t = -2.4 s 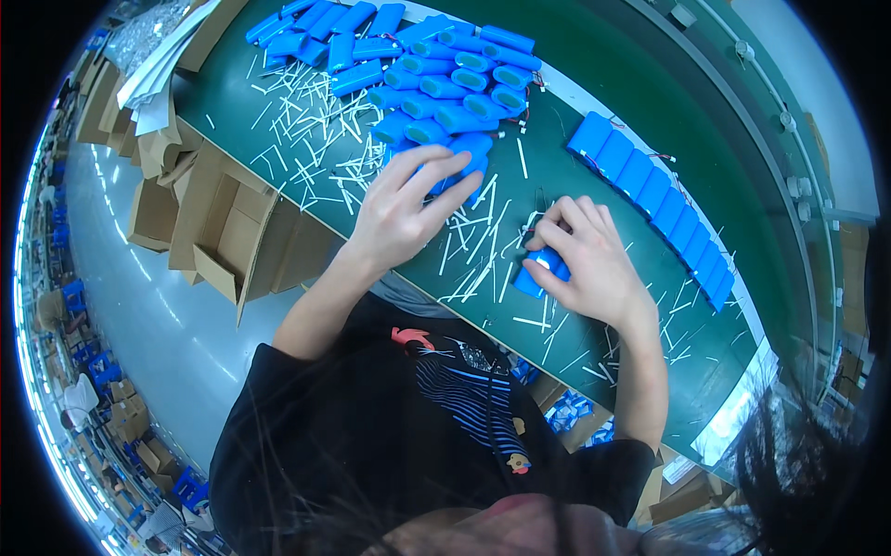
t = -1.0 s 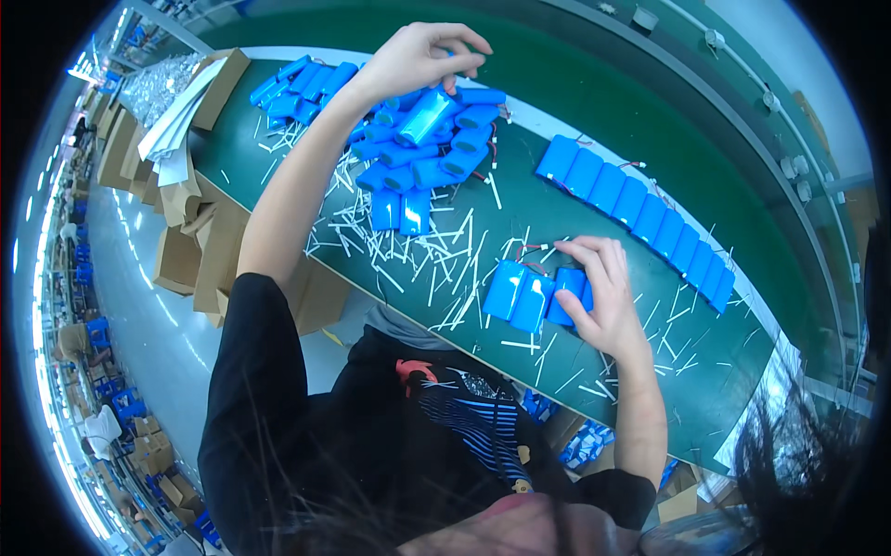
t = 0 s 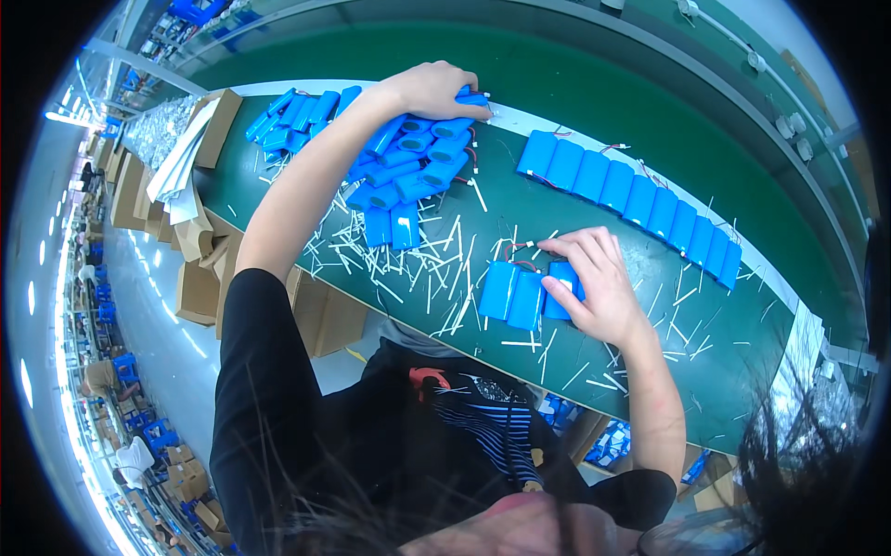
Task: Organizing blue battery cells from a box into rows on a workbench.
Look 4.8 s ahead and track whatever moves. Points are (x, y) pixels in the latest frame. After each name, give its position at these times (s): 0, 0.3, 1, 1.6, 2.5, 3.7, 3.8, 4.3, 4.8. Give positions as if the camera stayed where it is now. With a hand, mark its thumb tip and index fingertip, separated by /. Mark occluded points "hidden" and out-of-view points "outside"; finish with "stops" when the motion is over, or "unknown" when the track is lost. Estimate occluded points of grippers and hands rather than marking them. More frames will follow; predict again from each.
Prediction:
blue battery pack: (579, 291) (579, 291) (579, 291) (579, 291) (578, 311) stops
blue battery pack: (471, 101) (478, 156) (461, 261) (465, 283) hidden (473, 278) stops
blue battery pack: (457, 122) (506, 158) (626, 296) (625, 316) hidden (618, 323) stops
blue battery pack: (377, 225) (377, 225) (377, 225) (377, 225) (377, 225) (397, 259) (412, 283) stops
blue battery pack: (405, 225) (405, 225) (405, 225) (405, 225) (405, 225) (422, 251) (440, 277) stops
blue battery pack: hidden hidden hidden hidden hidden (458, 178) (458, 178) (460, 174) (504, 230)
left hand: (480, 100)/(472, 87) (496, 174)/(505, 136) (493, 276)/(496, 239) (490, 320)/(506, 248) (537, 332)/(552, 267) (444, 279)/(430, 220) (454, 304)/(449, 243) (470, 229)/(466, 186) (513, 269)/(518, 254)
right hand: (548, 281)/(546, 248) (553, 280)/(551, 246) (626, 288)/(630, 276) (629, 310)/(624, 289) (558, 332)/(570, 269) (595, 292)/(591, 266) (594, 292)/(590, 267) (589, 296)/(583, 270) (583, 299)/(580, 262)

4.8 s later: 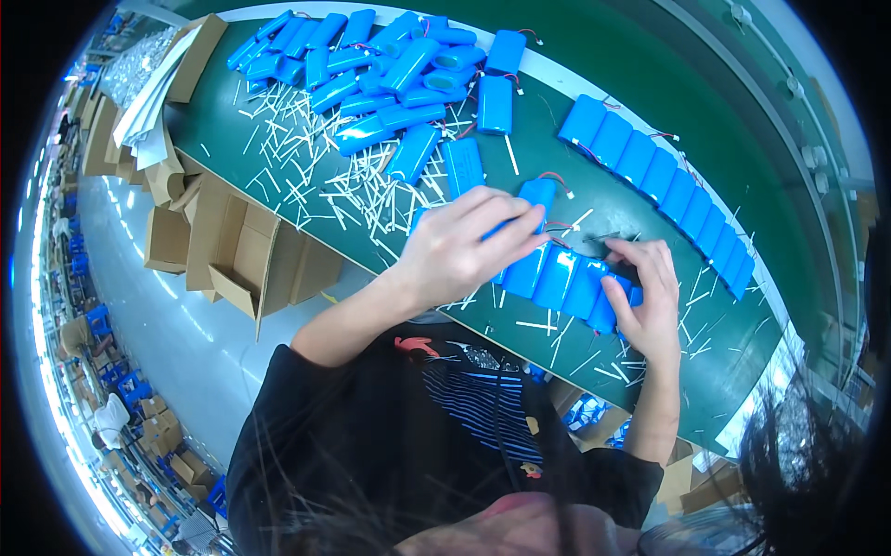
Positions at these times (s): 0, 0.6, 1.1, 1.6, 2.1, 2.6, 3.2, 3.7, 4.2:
blue battery pack: (604, 306) (604, 306) (604, 306) (604, 306) (604, 306) (604, 306) (604, 306) (604, 306) (631, 310)
blue battery pack: (422, 245) (422, 245) (422, 245) (422, 245) (422, 245) (422, 245) (422, 245) (422, 245) (456, 247)
blue battery pack: (456, 247) (456, 247) (456, 247) (456, 247) (456, 247) (456, 247) (456, 247) (456, 247) (490, 252)
blue battery pack: (535, 202) (597, 237) (603, 245) (603, 245) (604, 244) (602, 243) (614, 260) (653, 323) hidden
blue battery pack: (464, 167) (464, 167) (464, 167) (464, 167) (464, 167) (464, 167) (481, 172) (387, 223) (416, 243)
blue battery pack: (414, 153) (431, 147) (446, 143) (427, 149) (409, 154) stops
blue battery pack: (494, 104) (494, 104) (494, 104) (526, 133) (498, 65) (509, 101) (520, 89) stops
blue battery pack: (505, 51) (505, 51) (505, 51) (505, 51) (527, 71) (543, 107) (551, 106) stops
left hand: (538, 245)/(548, 231) (476, 181)/(475, 162) (478, 171)/(481, 154) (528, 142)/(547, 97) (503, 84)/(537, 45) (516, 117)/(560, 80) (481, 194)/(507, 154) (383, 257)/(417, 203) (443, 282)/(459, 205)
right hand: (601, 284)/(604, 245) (594, 276)/(608, 229) (589, 281)/(599, 242) (586, 280)/(600, 243) (585, 279)/(600, 244) (582, 276)/(598, 243) (588, 293)/(606, 234) (633, 353)/(653, 292) (608, 366)/(643, 291)

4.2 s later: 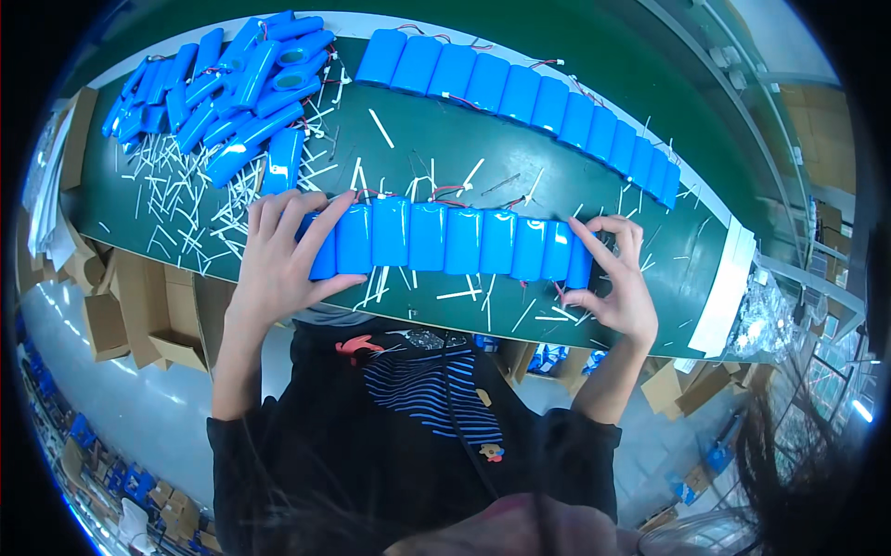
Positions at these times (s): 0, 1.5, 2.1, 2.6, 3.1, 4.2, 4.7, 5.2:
blue battery pack: (462, 240) (420, 234) (420, 234) (420, 234) (420, 234) (427, 231) (445, 231) (472, 147)
blue battery pack: (497, 242) (457, 238) (457, 238) (457, 238) (457, 238) (459, 235) (477, 231) (505, 155)
blue battery pack: (529, 249) (533, 163) stops
blue battery pack: (557, 250) (685, 187) (689, 193) (698, 204) (698, 204) hidden hidden hidden
blue battery pack: (426, 236) (392, 229) stops
blue battery pack: (578, 259) (692, 200) hidden hidden hidden hidden hidden hidden
blue battery pack: (354, 239) (310, 250) (315, 242) (316, 242) (317, 242) (399, 132) (401, 126) (392, 123)
blue battery pack: (390, 232) (343, 240) (349, 236) (349, 236) (350, 237) (429, 135) stops
blue battery pack: (320, 245) hidden hidden hidden hidden hidden hidden (353, 119)
left hand: (358, 275)/(348, 194) (357, 276)/(342, 200) (359, 272)/(346, 194) (356, 272)/(342, 191) (358, 274)/(342, 193) (421, 169)/(442, 91) (437, 161)/(463, 78) (402, 241)/(416, 181)
right hand: (554, 309)/(569, 224) (670, 200)/(685, 169) (676, 192)/(683, 165) (680, 195)/(687, 168) (686, 189)/(684, 171) (422, 269)/(432, 194) (428, 260)/(439, 189) (447, 178)/(474, 107)

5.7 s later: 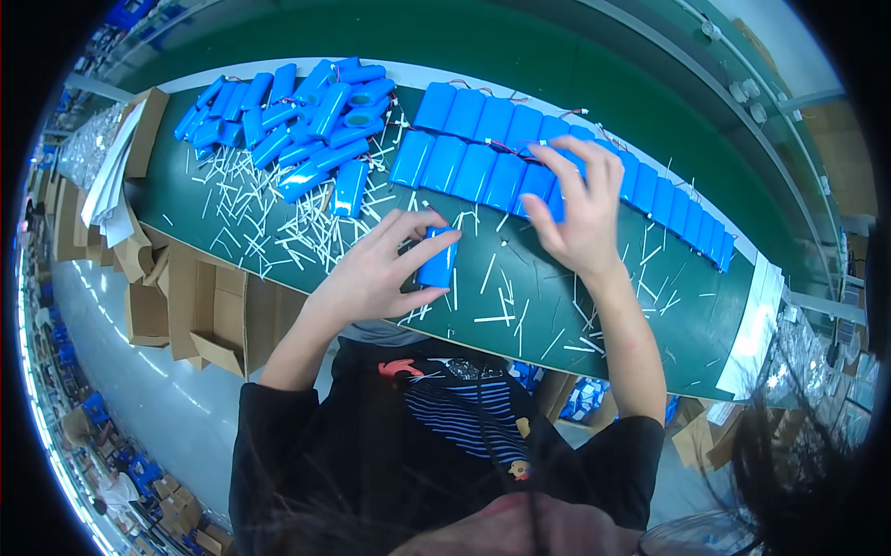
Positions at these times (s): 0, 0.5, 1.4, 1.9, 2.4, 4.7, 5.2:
blue battery pack: (439, 257) (579, 217) (590, 206) stops
blue battery pack: (349, 188) (349, 188) (382, 233) (433, 266) stops
blue battery pack: hidden hidden (342, 159) (355, 169) (394, 241) stops
left hand: (436, 288)/(456, 239) (486, 263)/(502, 238) (389, 264)/(376, 227) (352, 200)/(346, 178) (336, 164)/(329, 144) (275, 169)/(274, 157) (332, 147)/(326, 128)
right hand: (519, 193)/(532, 147) (582, 224)/(586, 192) (583, 222)/(583, 221) (575, 225)/(576, 227) unknown

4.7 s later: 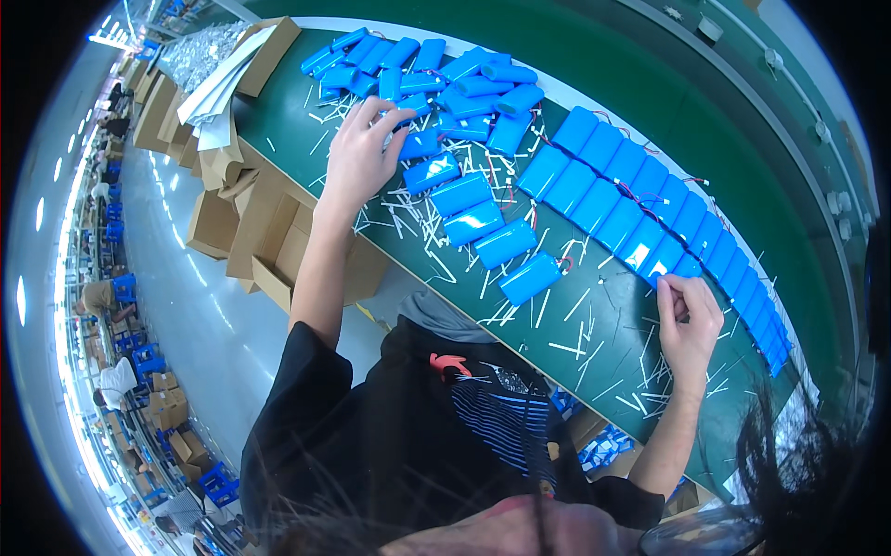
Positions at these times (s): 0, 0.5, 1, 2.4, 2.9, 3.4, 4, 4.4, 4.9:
blue battery pack: (504, 243) (504, 243) (504, 243) (504, 243) (503, 258) (507, 257) (523, 288) (700, 323) (700, 306)
blue battery pack: (473, 222) (473, 222) (473, 222) (473, 222) (476, 229) (481, 234) (509, 262) (692, 304) (697, 291)
blue battery pack: (432, 172) (432, 172) (432, 172) (432, 172) (434, 182) (435, 189) (408, 174) (493, 190) (590, 257)
blue battery pack: (419, 143) hidden hidden (419, 146) (416, 181) (423, 188) (388, 167) (454, 176) (553, 234)
left hand: (405, 133)/(407, 122) (467, 132)/(466, 113) (477, 109)/(477, 85) (434, 156)/(438, 122) (435, 208)/(444, 154) (438, 234)/(461, 167) (407, 226)/(421, 148) (490, 246)/(501, 141) (564, 298)/(616, 227)

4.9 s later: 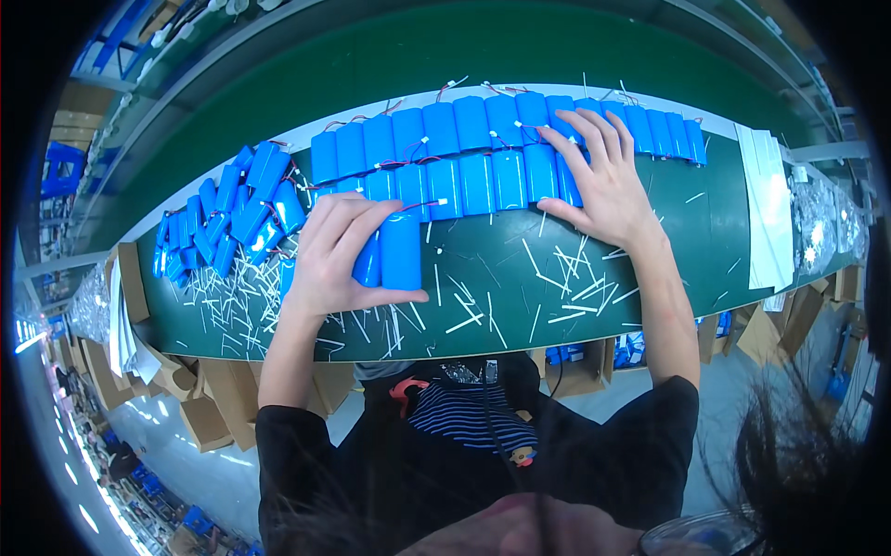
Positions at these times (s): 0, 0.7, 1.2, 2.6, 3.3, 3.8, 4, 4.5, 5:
blue battery pack: (401, 250) (669, 195) (655, 182) (669, 180) stops
blue battery pack: (264, 241) (264, 241) (264, 241) (264, 241) (297, 265) (304, 264) (336, 298) (373, 297) (375, 297)
blue battery pack: (249, 221) (249, 221) (249, 221) (249, 221) (276, 277) (291, 273) (323, 313) (334, 308) (345, 304)
left hand: (426, 290)/(401, 205) (668, 222)/(664, 164) (663, 209)/(665, 173) (353, 251)/(339, 228) (290, 281)/(267, 251) (339, 287)/(305, 233) (379, 316)/(327, 257) (417, 325)/(378, 243) (289, 184)/(269, 157)
right hand: (537, 190)/(553, 137) (717, 106)/(703, 103) (656, 108)/(648, 101) (675, 109)/(664, 102) (674, 110)/(664, 104) stops

